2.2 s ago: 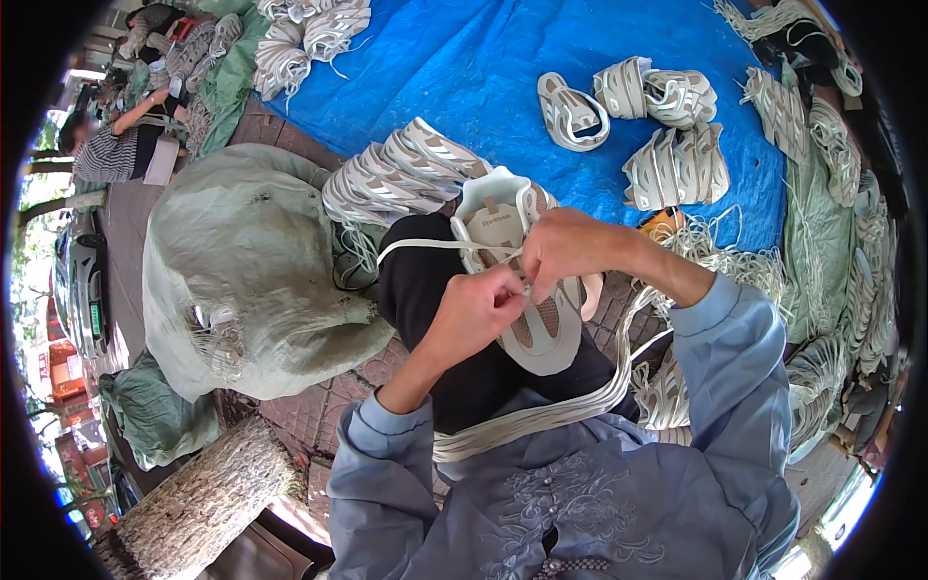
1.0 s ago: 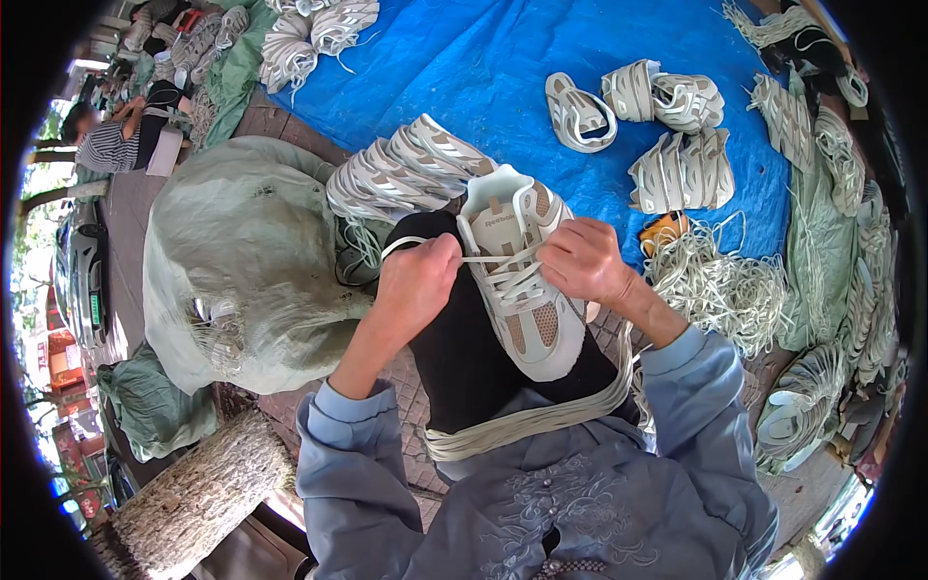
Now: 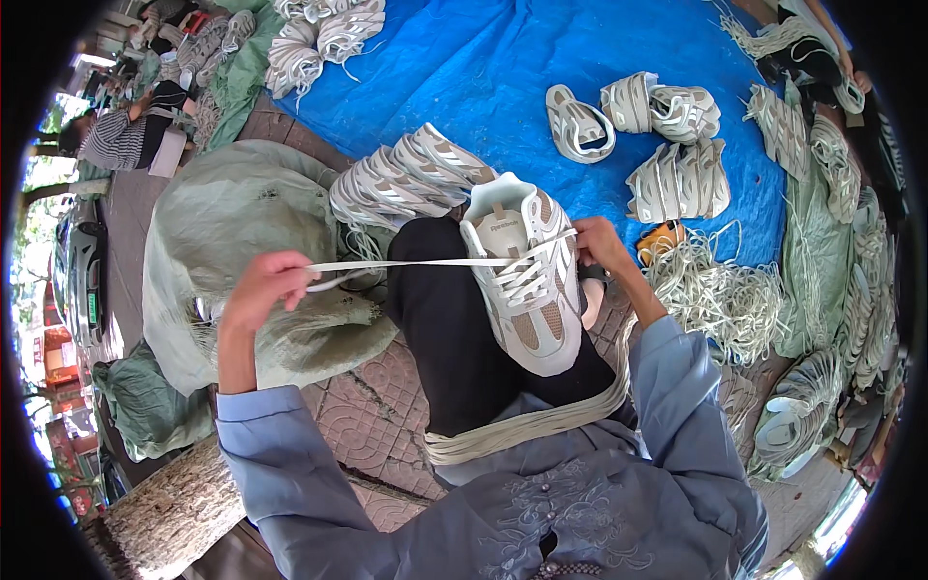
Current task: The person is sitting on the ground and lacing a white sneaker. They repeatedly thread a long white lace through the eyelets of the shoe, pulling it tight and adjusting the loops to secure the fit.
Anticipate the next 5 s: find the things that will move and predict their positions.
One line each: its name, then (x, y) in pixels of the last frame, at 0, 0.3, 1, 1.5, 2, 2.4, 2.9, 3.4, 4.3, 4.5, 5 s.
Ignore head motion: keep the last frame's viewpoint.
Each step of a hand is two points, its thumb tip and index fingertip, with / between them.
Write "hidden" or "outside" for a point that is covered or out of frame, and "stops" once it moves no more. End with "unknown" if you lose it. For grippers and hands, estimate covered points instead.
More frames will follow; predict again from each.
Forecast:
long white shoelace: (515, 264) (518, 265) (518, 265) (516, 265) (493, 270) (502, 275) (502, 279) (514, 282) stops
left hand: (302, 280)/(308, 276) (237, 328)/(244, 313) (226, 323)/(227, 308) (161, 333)/(163, 331) (262, 285)/(269, 271) (474, 280)/(473, 276) (481, 279)/(474, 281) (489, 286)/(488, 272) (507, 250)/(505, 249) (515, 248)/(516, 247) (527, 250)/(530, 255)
right hand: (574, 239)/(567, 235) (646, 195)/(637, 182) (818, 148)/(812, 139) (848, 145)/(843, 136) (513, 262)/(501, 254) (519, 278)/(508, 268) (517, 282)/(506, 271) (519, 277)/(510, 265) (551, 271)/(548, 265) (556, 260)/(560, 258) (552, 265)/(557, 262)

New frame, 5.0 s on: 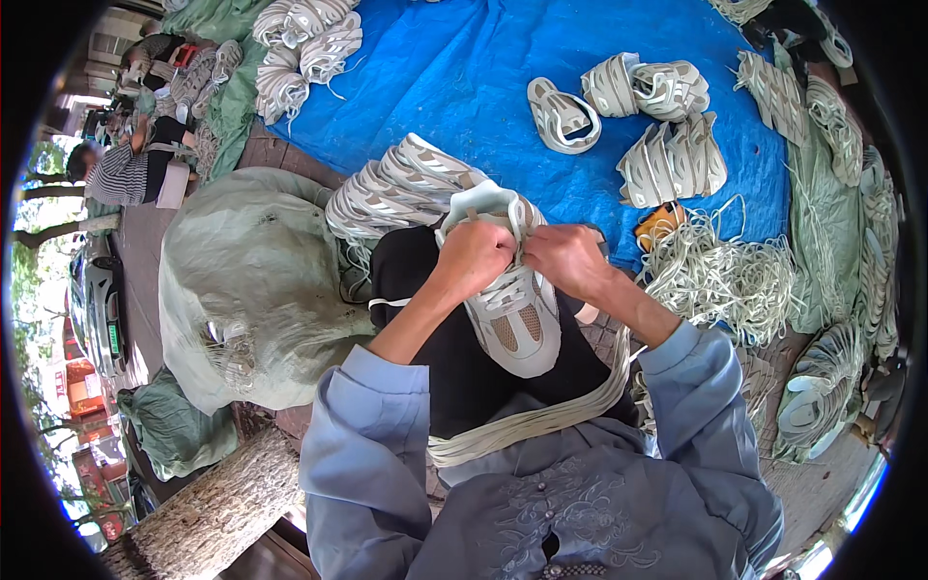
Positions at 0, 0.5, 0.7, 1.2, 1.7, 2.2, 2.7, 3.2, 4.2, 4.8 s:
long white shoelace: (503, 284) (499, 287) (490, 276) (472, 271) (498, 257) (495, 263) (488, 264) (511, 252) (496, 260) (494, 269)
left hand: (505, 250)/(510, 254) (503, 266)/(499, 265) (451, 269)/(454, 271) (324, 255)/(327, 246) (271, 275)/(267, 264) (468, 273)/(469, 265) (446, 279)/(441, 285) (462, 284)/(458, 289) (468, 251)/(467, 249) (438, 268)/(444, 264)
right hand: (534, 263)/(539, 259) (532, 262)/(535, 256) (525, 265)/(525, 257) (531, 202)/(521, 217) (691, 135)/(693, 132) (522, 246)/(511, 239) (519, 241)/(521, 242) (582, 161)/(585, 163) (535, 247)/(534, 246) (547, 263)/(548, 252)

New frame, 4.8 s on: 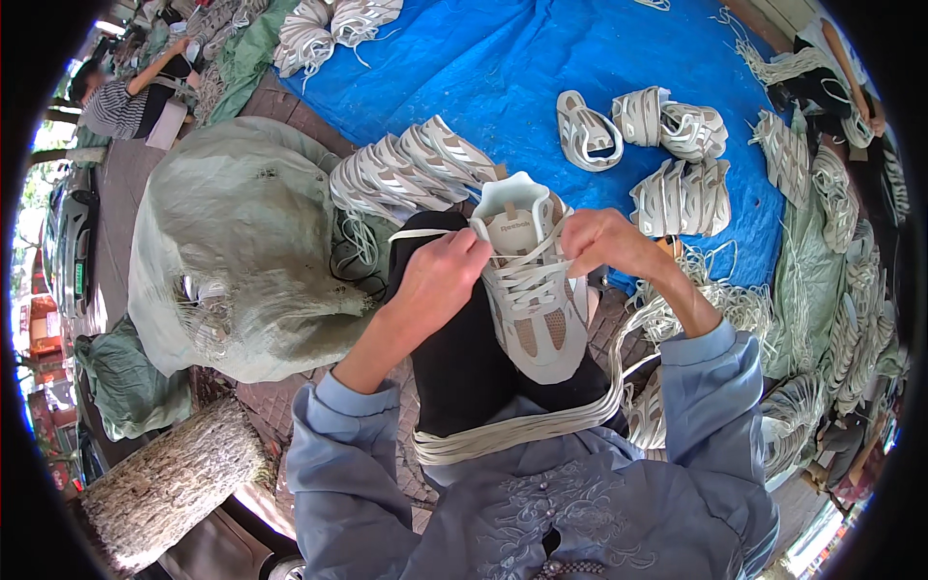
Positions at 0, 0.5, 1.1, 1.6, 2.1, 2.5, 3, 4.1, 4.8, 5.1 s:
long white shoelace: (525, 270) (521, 262) (520, 266) (526, 258) (529, 257) (523, 255) (531, 249) (525, 268) stops
left hand: (468, 259)/(477, 256) (374, 238)/(382, 226) (431, 203)/(427, 205) (451, 200)/(451, 195) (422, 199)/(424, 195) (388, 216)/(392, 206) (508, 177)/(507, 151) (224, 219)/(232, 211) (179, 277)/(184, 268) (382, 219)/(388, 199)
right hand: (576, 273)/(578, 263) (572, 222)/(574, 217) (547, 270)/(546, 266) (562, 273)/(553, 261) (558, 258)/(543, 242) (572, 212)/(567, 202) (603, 158)/(573, 117) (794, 174)/(786, 162) (782, 202)/(778, 189) (555, 247)/(553, 242)

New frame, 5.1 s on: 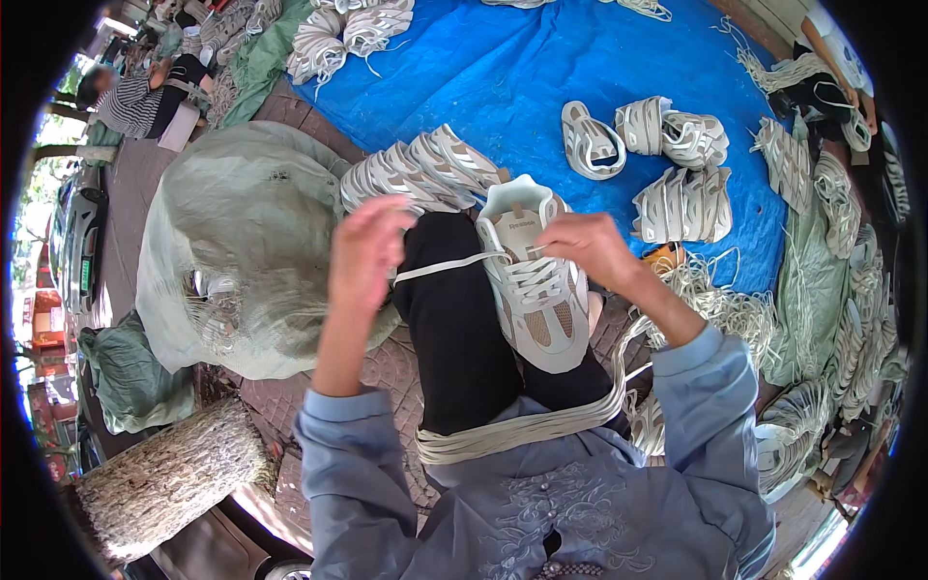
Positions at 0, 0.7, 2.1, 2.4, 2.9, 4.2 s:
long white shoelace: (526, 267) (531, 299) stops
left hand: (392, 216)/(398, 198) (509, 273)/(509, 266) (495, 283)/(499, 278) (500, 280)/(502, 279) (504, 282)/(505, 279) (506, 277)/(513, 269)
right hand: (557, 246)/(556, 242) (551, 285)/(562, 288) (536, 275)/(540, 273) (540, 276)/(542, 274) (541, 281)/(544, 277) (538, 271)/(535, 267)

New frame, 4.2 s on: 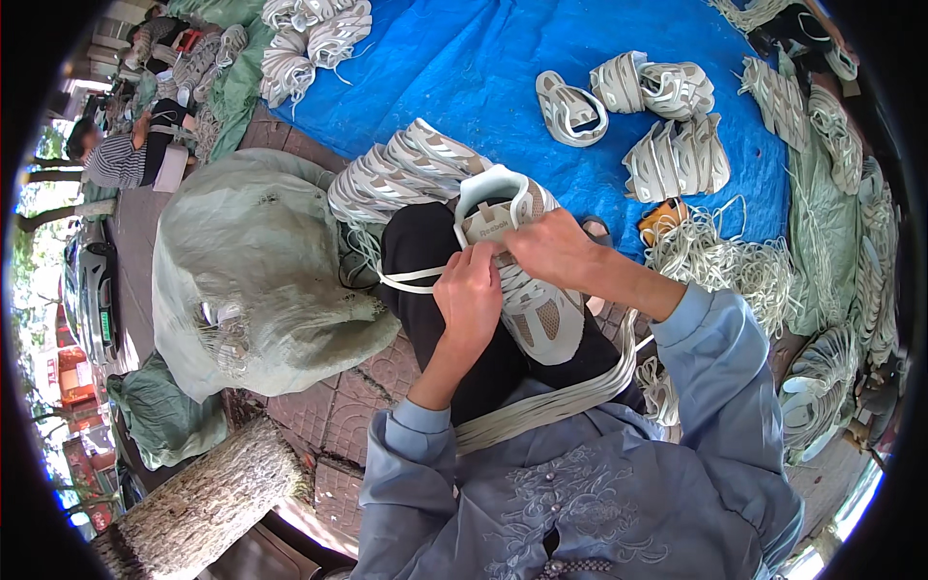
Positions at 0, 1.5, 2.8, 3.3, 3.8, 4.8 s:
long white shoelace: (513, 280) (513, 293) (432, 277) (467, 263) (502, 259) (532, 251)
left hand: (488, 260)/(494, 251) (491, 264)/(483, 247) (501, 267)/(500, 251) (398, 267)/(396, 261) (192, 331)/(190, 325) (438, 294)/(457, 288)
right hand: (522, 250)/(519, 246) (506, 262)/(503, 250) (514, 242)/(509, 228) (511, 254)/(504, 245) (760, 86)/(740, 67) (781, 149)/(774, 141)

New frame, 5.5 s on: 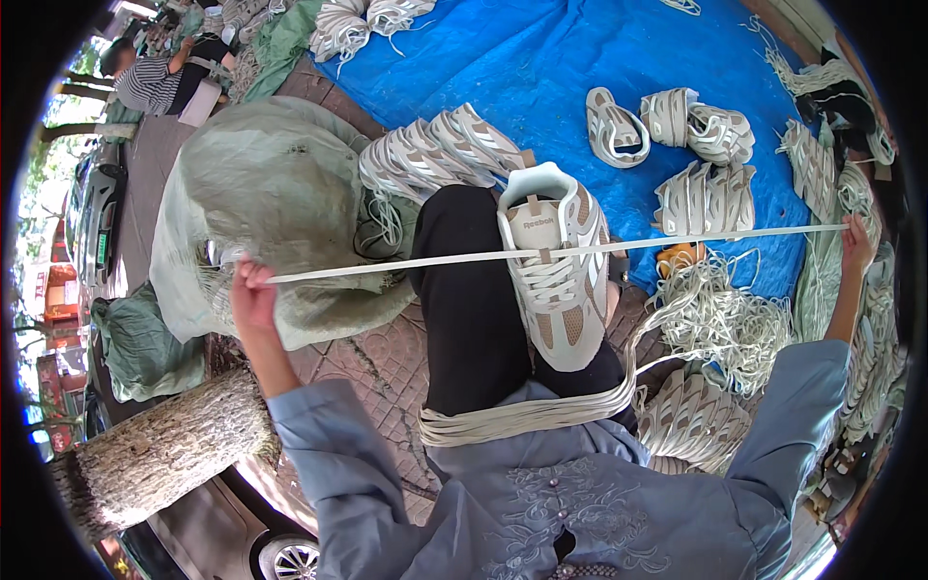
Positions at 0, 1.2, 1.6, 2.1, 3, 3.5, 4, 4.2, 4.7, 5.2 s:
long white shoelace: (547, 255) (515, 262) (522, 267) (524, 271) (535, 281) (544, 272) (546, 268) (551, 276) (548, 277) (525, 267)
left hand: (236, 259)/(242, 255) (502, 250)/(504, 247) (507, 259)/(512, 251) (510, 262)/(512, 259) (521, 263)/(521, 262) (507, 264)/(502, 265) (531, 245)/(522, 242) (545, 239)/(540, 239) (556, 243)/(556, 247) (500, 280)/(512, 282)
right hand: (855, 222)/(853, 213) (530, 265)/(529, 259) (539, 276)/(535, 270) (538, 277)/(536, 270) (545, 288)/(541, 279) (579, 263)/(578, 253) (578, 249)/(578, 244) (579, 245)/(579, 244) (580, 255)/(581, 248) (539, 294)/(540, 272)

